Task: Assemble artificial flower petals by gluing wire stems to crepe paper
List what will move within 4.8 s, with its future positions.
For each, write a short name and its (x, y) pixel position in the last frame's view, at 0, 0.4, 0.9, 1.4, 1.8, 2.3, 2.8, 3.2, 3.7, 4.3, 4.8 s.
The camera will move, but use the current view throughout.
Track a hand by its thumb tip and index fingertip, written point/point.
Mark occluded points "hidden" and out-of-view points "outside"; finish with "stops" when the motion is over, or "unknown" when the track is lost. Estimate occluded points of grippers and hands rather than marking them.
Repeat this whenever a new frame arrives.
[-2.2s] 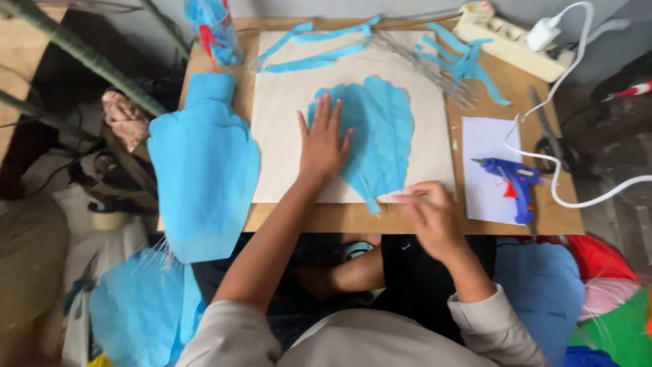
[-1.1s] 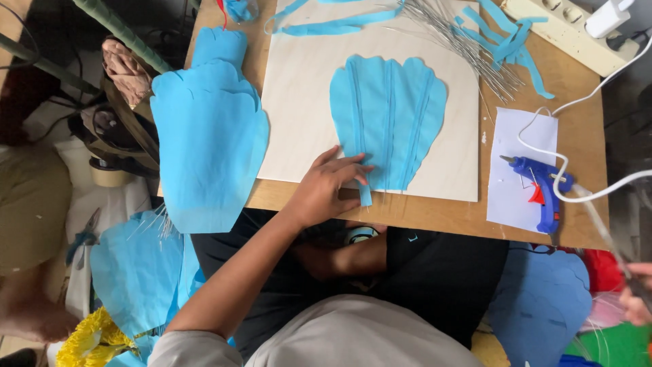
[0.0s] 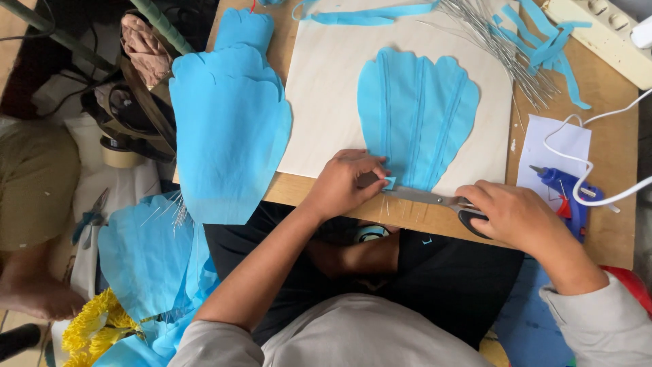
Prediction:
blue paper petal with wire ribs: (417, 115) (417, 115) (417, 115) (417, 115) (417, 115) (417, 115) (426, 119) (457, 117) (417, 114) (413, 118) (398, 126)
black-handled scissors: (446, 201) (443, 202) (639, 230) (629, 165) outside outside stops
small blue paper scrap: (390, 182) (386, 174) (343, 216) (395, 189) (449, 161) (540, 114) stops
left hand: (383, 185)/(380, 181) (381, 180)/(377, 176) (339, 215)/(336, 212) (390, 79)/(390, 73) (557, 21)/outside (355, 200)/(364, 187) (354, 235)/(359, 212) (415, 234)/(409, 187) (397, 213)/(399, 210) (396, 216)/(397, 214) (396, 221)/(397, 219)
right hand: (477, 217)/(464, 194) (475, 219)/(461, 197) (622, 254)/(646, 230) (619, 185)/(642, 177) (643, 191)/outside (367, 197)/(382, 158) (431, 198)/(427, 168) (433, 224)/(433, 198) (425, 215)/(426, 208) (425, 215)/(425, 208) (406, 221)/(411, 205)

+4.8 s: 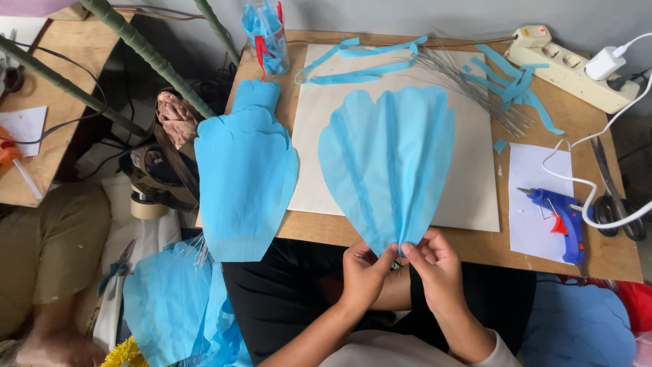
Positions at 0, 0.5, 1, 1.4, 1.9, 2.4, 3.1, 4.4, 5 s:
blue paper petal with wire ribs: (388, 165) (410, 161) (406, 158) (401, 157) (387, 148) (351, 136) (420, 157) (414, 218) (419, 222)
left hand: (395, 249)/(396, 247) (394, 248)/(397, 240) (390, 246)/(394, 242) (397, 250)/(398, 244) (377, 234)/(376, 232) (364, 222)/(364, 221) (396, 248)/(392, 242) (318, 184)/(323, 177) (321, 189)/(325, 178)
right hand: (406, 250)/(409, 235) (408, 248)/(409, 240) (403, 249)/(405, 242) (404, 249)/(404, 242) (412, 242)/(405, 227) (422, 239)/(414, 228) (430, 231)/(431, 216) (526, 199)/(520, 193) (525, 201)/(519, 196)

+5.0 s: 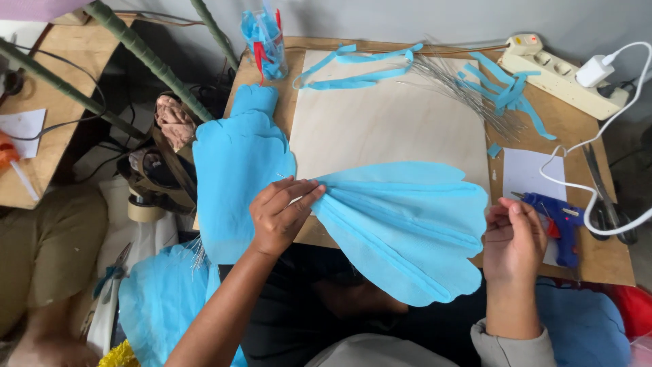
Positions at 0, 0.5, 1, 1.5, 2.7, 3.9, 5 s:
blue paper petal with wire ribs: (410, 226) (16, 281) (147, 303) (180, 281) stops
plain blue paper petal: (240, 194) (240, 194) (240, 194) (240, 194) (367, 188) (384, 151) (384, 151)
left hand: (317, 194)/(321, 184) (142, 321)/(141, 320) (174, 352)/(177, 357) (205, 267)/(202, 271) (419, 235)/(413, 223) (416, 233)/(429, 216) (416, 236)/(423, 220)
right hand: (516, 207)/(510, 202) (497, 203)/(493, 200) (493, 210)/(490, 207) (495, 219)/(491, 216) (475, 228)/(467, 223) (472, 140)/(475, 138) (520, 59)/(518, 60)

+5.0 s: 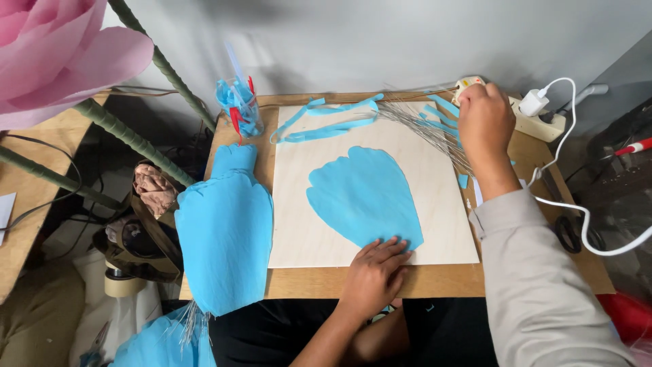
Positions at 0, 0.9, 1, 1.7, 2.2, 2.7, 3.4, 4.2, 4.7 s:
thin metal wire: (423, 94) (327, 223) (328, 226) (344, 234) (340, 217) (322, 210) (324, 202) (349, 232) (360, 249)
left hand: (403, 271)/(407, 255) (334, 228)/(339, 225) (342, 232)/(347, 230) (356, 240)/(359, 237) (378, 256)/(379, 250) (382, 258)/(381, 251) (388, 264)/(385, 256) (388, 269)/(384, 261) (378, 264)/(374, 257)
right hand: (465, 103)/(464, 104) (398, 285)/(395, 274) (398, 283)/(395, 274) (396, 286)/(395, 280) (395, 280)/(394, 276) (398, 278)/(398, 273) (398, 279)/(397, 277) (390, 286)/(392, 281) (388, 284)/(388, 278)

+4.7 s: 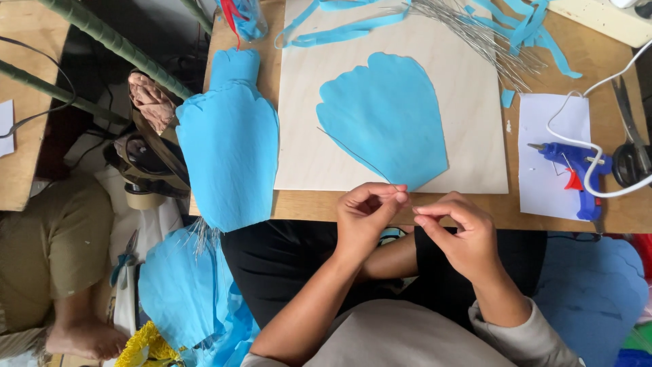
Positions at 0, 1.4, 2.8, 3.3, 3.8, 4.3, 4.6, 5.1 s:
thin metal wire: (385, 177) (404, 201) (399, 195) (402, 197) (402, 198) (398, 200) stops
left hand: (405, 196)/(402, 187) (401, 193)/(398, 187) (383, 178)/(378, 172) (381, 172)/(375, 167) (375, 167)/(374, 162) (380, 176)/(375, 162) (381, 173)/(375, 163) (375, 169)/(371, 160)

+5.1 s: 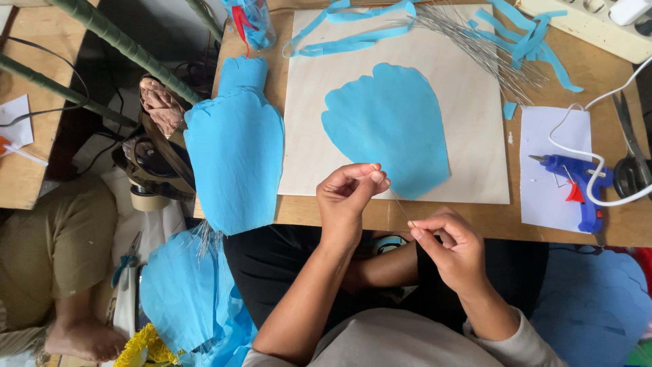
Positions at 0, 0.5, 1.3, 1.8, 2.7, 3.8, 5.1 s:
thin metal wire: (403, 209) (417, 217) (390, 189) (385, 188) (408, 147) (400, 147) (400, 144)
left hand: (380, 174)/(376, 165) (401, 184)/(397, 177) (367, 167)/(363, 161) (363, 168)/(360, 164) (394, 169)/(385, 133) (395, 151)/(379, 108) (401, 148)/(378, 104)
right hand: (409, 232)/(412, 224) (417, 220)/(417, 213) (412, 223)/(411, 216) (417, 226)/(416, 220) (434, 200)/(434, 188) (425, 205)/(426, 193) (431, 214)/(431, 204)

